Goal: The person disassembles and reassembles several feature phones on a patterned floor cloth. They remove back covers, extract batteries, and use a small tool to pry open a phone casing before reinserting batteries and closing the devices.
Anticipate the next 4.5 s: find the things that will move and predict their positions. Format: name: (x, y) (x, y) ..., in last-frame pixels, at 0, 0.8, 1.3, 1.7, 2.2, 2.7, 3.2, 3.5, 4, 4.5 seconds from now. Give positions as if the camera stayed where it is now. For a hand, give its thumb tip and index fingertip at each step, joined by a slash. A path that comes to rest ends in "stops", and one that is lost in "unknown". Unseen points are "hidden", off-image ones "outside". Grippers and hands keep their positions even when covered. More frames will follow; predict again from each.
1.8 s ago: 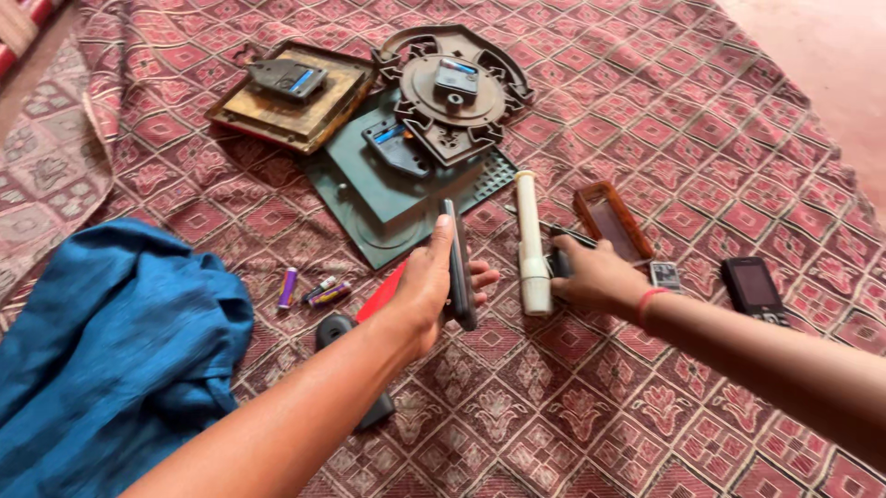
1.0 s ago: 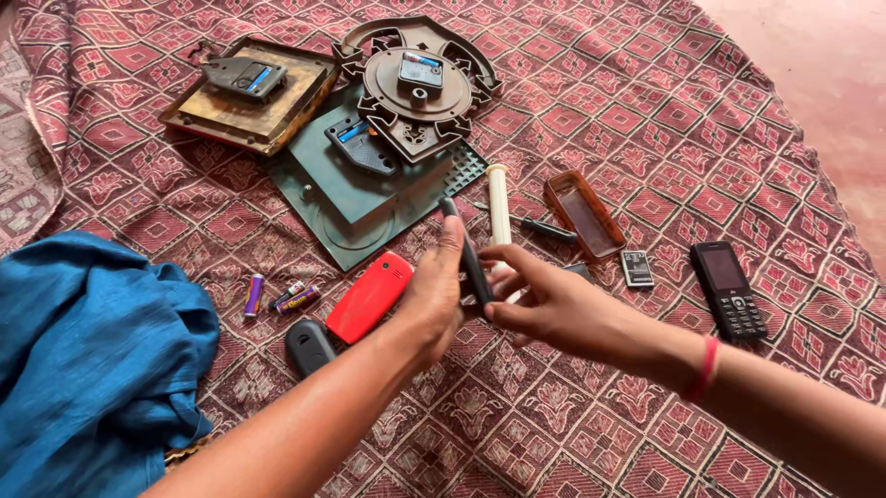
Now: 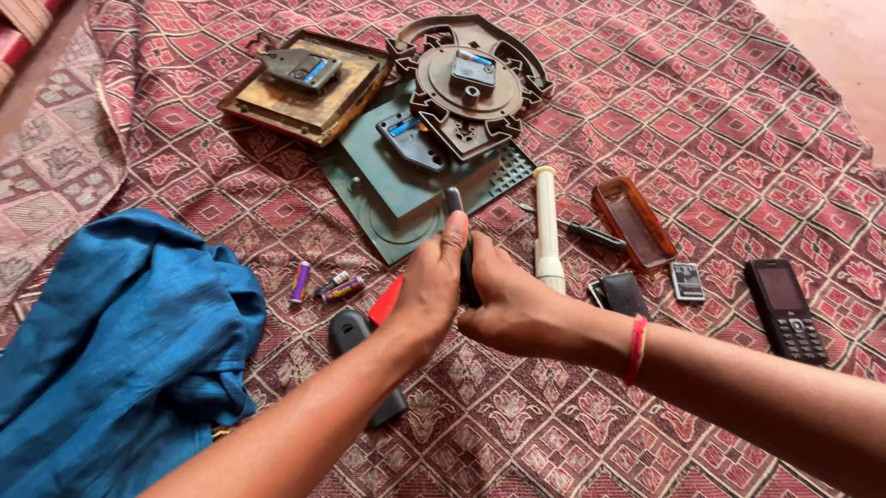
black feature phone body: (464, 249) (474, 270) (493, 276) (484, 296) (486, 311) (492, 320) (521, 278) (513, 294) (518, 258) (541, 244)
black phone back cover: (467, 249) (476, 270) (494, 276) (484, 296) (486, 311) (491, 319) (520, 277) (511, 292) (518, 254) (538, 240)
left hand: (457, 213)/(472, 264) (461, 259)/(484, 290) (484, 266)/(506, 279) (464, 250)/(510, 293) (453, 244)/(526, 299) (479, 253)/(516, 311) (535, 251)/(510, 270) (544, 261)/(502, 284) (526, 266)/(490, 280) (520, 286)/(523, 221)
right hand: (454, 310)/(455, 249) (470, 274)/(462, 234) (478, 273)/(475, 239) (494, 265)/(478, 243) (524, 243)/(497, 243) (540, 292)/(494, 254) (543, 275)/(514, 232) (532, 284)/(502, 244) (520, 288)/(492, 241) (558, 248)/(528, 195)

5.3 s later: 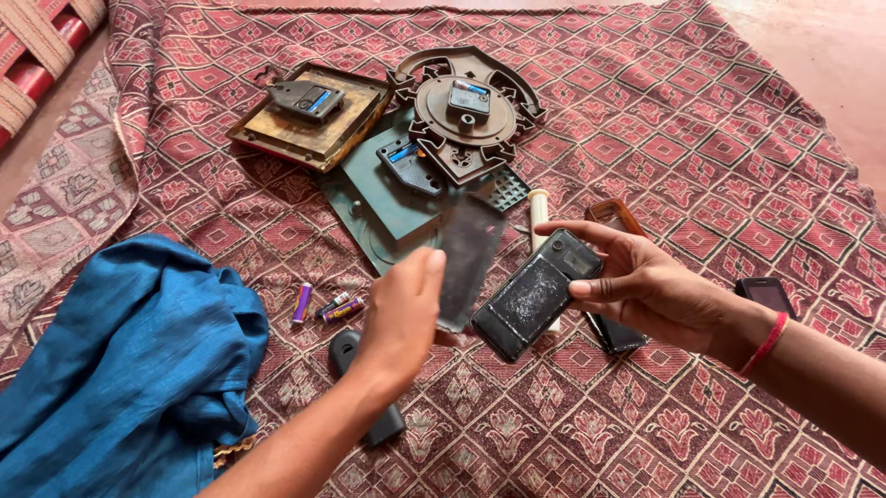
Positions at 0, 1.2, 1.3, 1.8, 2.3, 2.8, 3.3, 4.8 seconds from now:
black feature phone body: (537, 295) (498, 304) (494, 296) (490, 286) (493, 288) (482, 295) (537, 306) (524, 290)
black phone back cover: (468, 260) hidden hidden hidden hidden hidden (496, 322) (496, 322)
scuffed black phone battery: (530, 299) (497, 314) (494, 304) (491, 292) (495, 295) (481, 296) (536, 313) (518, 300)
left hand: (438, 256)/(450, 285) (467, 261)/(532, 299) (459, 260)/(524, 293) (447, 250)/(512, 268) (454, 249)/(520, 278) (444, 238)/(509, 279) (506, 252)/(545, 293) (529, 257)/(530, 261)
right hand: (572, 285)/(539, 228) (536, 284)/(507, 230) (535, 283)/(503, 236) (522, 293)/(503, 247) (530, 277)/(512, 246) (582, 215)/(561, 205) (572, 210)/(510, 238) (549, 192)/(491, 231)

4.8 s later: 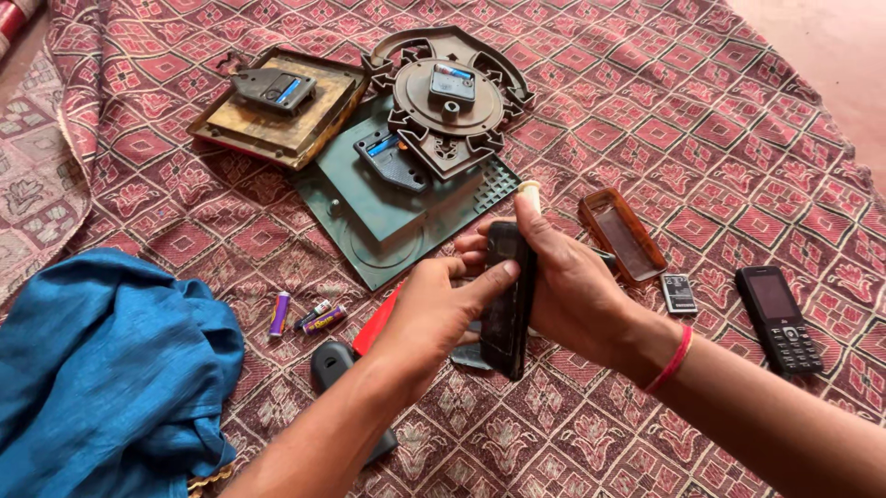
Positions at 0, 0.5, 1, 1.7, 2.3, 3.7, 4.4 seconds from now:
black feature phone body: (507, 299) (511, 303) (498, 270) (453, 280) (457, 275) (524, 296) (460, 284)
scuffed black phone battery: (501, 310) (502, 293) (504, 275) hidden hidden (523, 300) (463, 295)
left hand: (511, 265)/(513, 266) (519, 298)/(491, 304) (457, 231)/(470, 242) (391, 217)/(473, 191) (386, 212)/(425, 192) (493, 298)/(494, 259) (474, 256)/(476, 260)
right hand: (532, 196)/(471, 237) (529, 200)/(482, 235) (509, 206)/(463, 233) (505, 286)/(453, 248) (482, 295)/(461, 234) (539, 258)/(504, 256) (536, 257)/(514, 233)

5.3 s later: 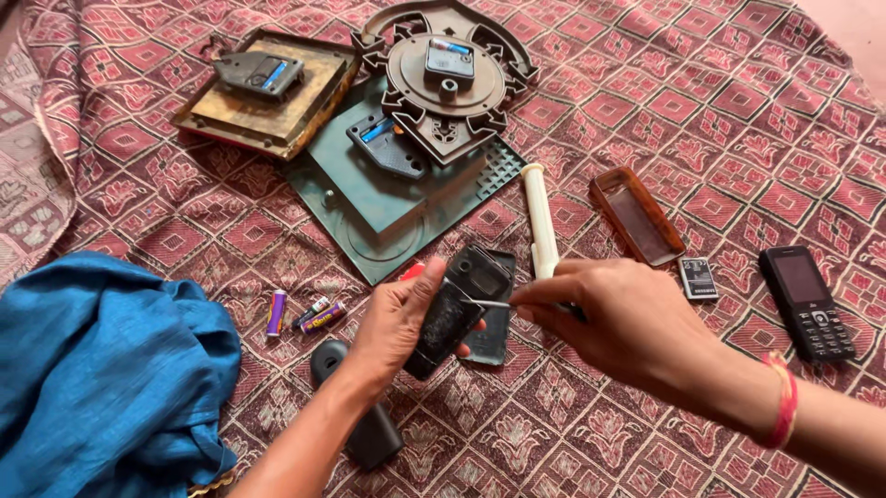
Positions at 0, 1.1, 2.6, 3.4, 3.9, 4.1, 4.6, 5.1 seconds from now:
black feature phone body: (454, 313) (468, 345) (482, 341) (454, 356) (453, 363) (451, 353) (445, 317) (473, 297)
scuffed black phone battery: (446, 322) (458, 352) (474, 346) (446, 360) (443, 369) (444, 358) (441, 320) (473, 303)
black-handled screwdriver: (523, 306) (526, 341) (538, 336) (526, 352) (523, 358) (517, 344) (530, 306) (527, 382)
left hand: (433, 265)/(468, 310) (487, 297)/(494, 336) (483, 280)/(489, 343) (460, 295)/(462, 354) (451, 302)/(465, 361) (447, 291)/(467, 346) (407, 271)/(460, 295) (443, 261)/(486, 277)
right hand: (520, 316)/(506, 296) (555, 334)/(544, 330) (578, 335)/(564, 338) (555, 349)/(522, 346) (545, 361)/(525, 359) (535, 344)/(526, 339) (537, 324)/(537, 318) (499, 290)/(489, 255)

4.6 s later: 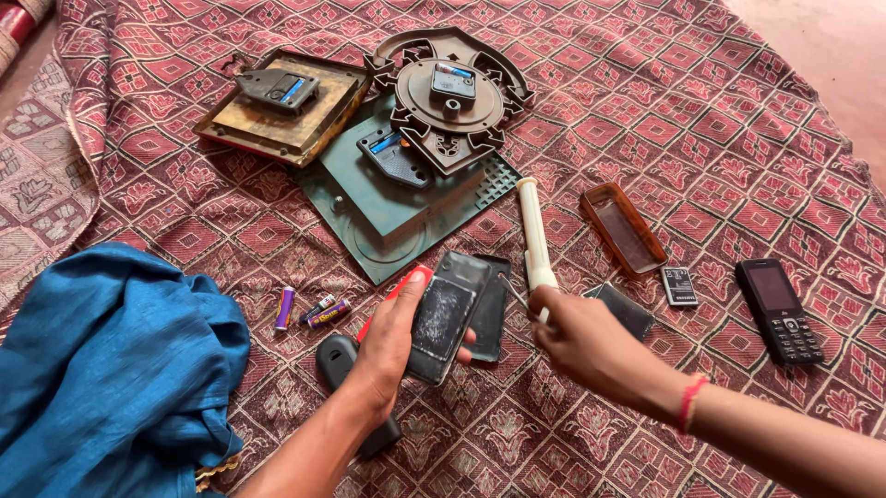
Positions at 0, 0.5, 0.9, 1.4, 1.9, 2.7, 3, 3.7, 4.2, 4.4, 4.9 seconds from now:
black feature phone body: (446, 317) (473, 298) (477, 291) (489, 277) (535, 283) (532, 290) (529, 290) (504, 301) (486, 303) (478, 303) (490, 312)
scuffed black phone battery: (442, 320) (473, 303) (479, 299) (536, 282) (706, 272) hidden hidden hidden hidden hidden hidden
plain black phone battery: (623, 311) (623, 311) (623, 311) (623, 311) (623, 311) (626, 304) (688, 304) (691, 340) stops
phone battery with worn white label: hidden hidden hidden (593, 313) (593, 313) (593, 313) (593, 313) (615, 323) (564, 324) (551, 329) (566, 319)
black-handled screwdriver: (526, 307) (520, 379) stops
left hand: (411, 272)/(459, 296) (445, 263)/(485, 280) (446, 254)/(487, 264) (458, 246)/(478, 245) (503, 246)/(548, 271) (502, 254)/(550, 279) (497, 254)/(546, 280) (455, 265)/(515, 281) (442, 272)/(501, 288) (437, 270)/(496, 285) (446, 271)/(508, 295)
right hand: (532, 326)/(533, 321) (498, 290)/(489, 257) (489, 291)/(495, 261) (547, 264)/(502, 236) (659, 256)/(656, 244) (603, 331)/(584, 281) (648, 325)/(650, 275) (596, 322)/(600, 313) (579, 324)/(565, 320) (576, 323)/(569, 329) (581, 319)/(554, 285)

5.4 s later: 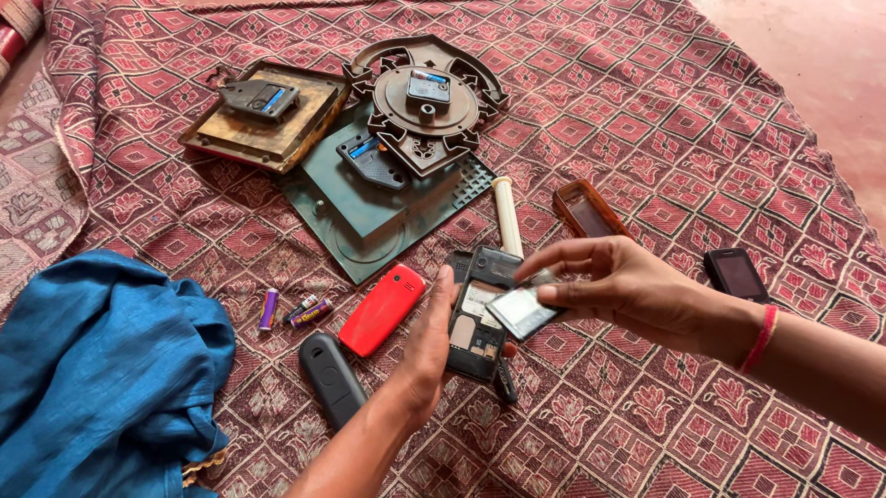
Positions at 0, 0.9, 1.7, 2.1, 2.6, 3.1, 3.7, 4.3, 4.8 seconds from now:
black feature phone body: (482, 313) (478, 272) (475, 282) (457, 275) (446, 277) (450, 282) (463, 296) stops
phone battery with worn white label: (526, 307) (480, 269) (473, 285) (455, 283) (440, 284) (442, 282) (456, 302) stops
left hand: (438, 269)/(500, 295) (427, 245)/(498, 266) (423, 253)/(485, 273) (401, 247)/(461, 248) (412, 242)/(452, 255) (446, 259)/(459, 254) (452, 272)/(474, 272) (472, 298)/(488, 282) (467, 297)/(482, 274)
right hand: (543, 292)/(518, 276) (481, 251)/(484, 230) (476, 273)/(484, 254) (455, 275)/(458, 242) (445, 267)/(452, 239) (469, 266)/(471, 238) (477, 285)/(480, 274) (496, 279)/(488, 284) (487, 278)/(475, 288)

